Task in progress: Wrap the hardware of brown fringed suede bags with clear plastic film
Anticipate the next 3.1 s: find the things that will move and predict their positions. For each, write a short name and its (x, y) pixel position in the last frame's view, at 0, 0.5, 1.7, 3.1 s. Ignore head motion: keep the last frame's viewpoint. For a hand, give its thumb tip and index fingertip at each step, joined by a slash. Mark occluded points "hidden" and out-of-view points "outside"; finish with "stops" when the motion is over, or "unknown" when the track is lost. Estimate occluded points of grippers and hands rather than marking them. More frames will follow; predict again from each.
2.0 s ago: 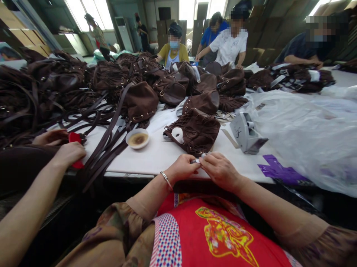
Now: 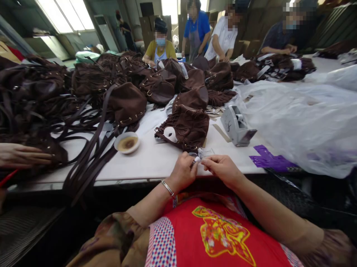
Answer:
brown fringed suede bag: (186, 128) (186, 128) (186, 128) (184, 119)
small film-wrapped strap coil: (197, 158) (198, 161) (197, 157) (218, 138)
left hand: (198, 162)/(197, 166) (196, 167)/(199, 171) (196, 154)/(197, 161) (175, 156)/(173, 159)
right hand: (203, 159)/(206, 168) (197, 161)/(203, 168) (199, 157)/(203, 162) (183, 158)/(183, 158)

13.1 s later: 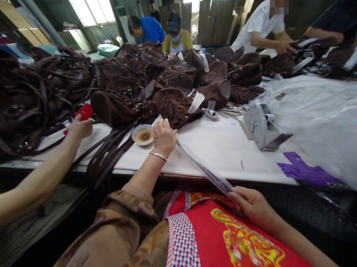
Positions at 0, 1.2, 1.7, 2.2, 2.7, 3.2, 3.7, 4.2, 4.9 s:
long strap in clear plastic sleeve: (205, 171) (210, 165) (196, 153) (194, 149) (209, 164) (227, 176) (225, 175) (207, 161) (215, 157)
left hand: (179, 132)/(176, 127) (171, 136)/(172, 139) (171, 135)/(172, 138) (171, 135)/(172, 138) (210, 167)/(204, 167) (186, 154)/(179, 156) (224, 180)/(212, 179) (182, 165)/(183, 158) (214, 162)/(211, 159)
right hand: (229, 193)/(238, 206) (235, 193)/(233, 175) (217, 171)/(213, 164) (211, 167)/(214, 173) (212, 168)/(214, 175) (278, 208)/(279, 218) (232, 184)/(232, 191) (247, 175)/(251, 182) (223, 156)/(222, 158)

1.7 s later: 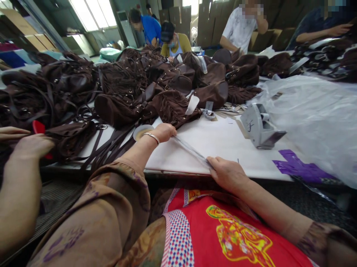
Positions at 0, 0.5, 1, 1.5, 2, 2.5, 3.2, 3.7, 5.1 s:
long strap in clear plastic sleeve: (194, 152) (192, 148) (206, 162) (223, 173) (219, 172) (203, 159) (212, 155) (213, 150) (218, 157)
left hand: (171, 135)/(171, 138) (170, 135)/(171, 138) (207, 165)/(201, 164) (184, 152)/(177, 154) (218, 176)/(208, 175) (180, 163)/(181, 157) (211, 160)/(208, 157) (203, 155)/(201, 160) (213, 159)/(213, 158)
right hand: (213, 169)/(210, 162) (207, 165)/(210, 170) (209, 165)/(211, 172) (270, 202)/(271, 212) (226, 179)/(226, 186) (241, 171)/(245, 178) (219, 154)/(218, 156) (229, 145)/(225, 145) (223, 155)/(217, 158)

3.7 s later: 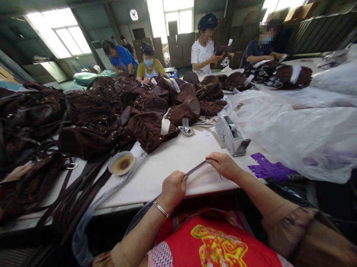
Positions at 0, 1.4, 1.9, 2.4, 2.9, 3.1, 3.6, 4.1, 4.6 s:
long strap in clear plastic sleeve: (195, 169) (201, 174) (200, 171) (206, 171) (208, 171) (209, 170) (203, 171) (200, 164) (194, 166)
left hand: (186, 177)/(185, 182) (196, 178)/(196, 177) (197, 175)/(198, 174) (201, 176)/(200, 176) (205, 174)/(203, 176) (206, 174)/(204, 175) (200, 181)/(203, 174) (200, 170)/(199, 170) (198, 181)/(198, 177)
right hand: (208, 161)/(205, 162) (205, 171)/(200, 176) (202, 170)/(194, 165) (205, 174)/(204, 169) (211, 171)/(209, 168) (211, 173)/(207, 169) (207, 170)/(206, 174) (202, 161)/(201, 165) (197, 165)/(198, 168)

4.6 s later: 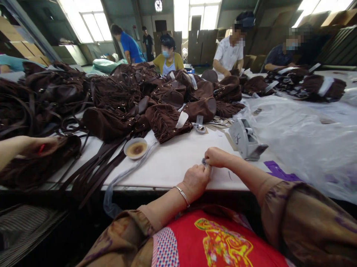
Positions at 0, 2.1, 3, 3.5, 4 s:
long strap in clear plastic sleeve: (205, 162) (201, 160) (201, 166) (198, 165) (196, 164)
left hand: (208, 176)/(208, 172) (199, 170)/(205, 169) (197, 167)/(197, 170) unknown

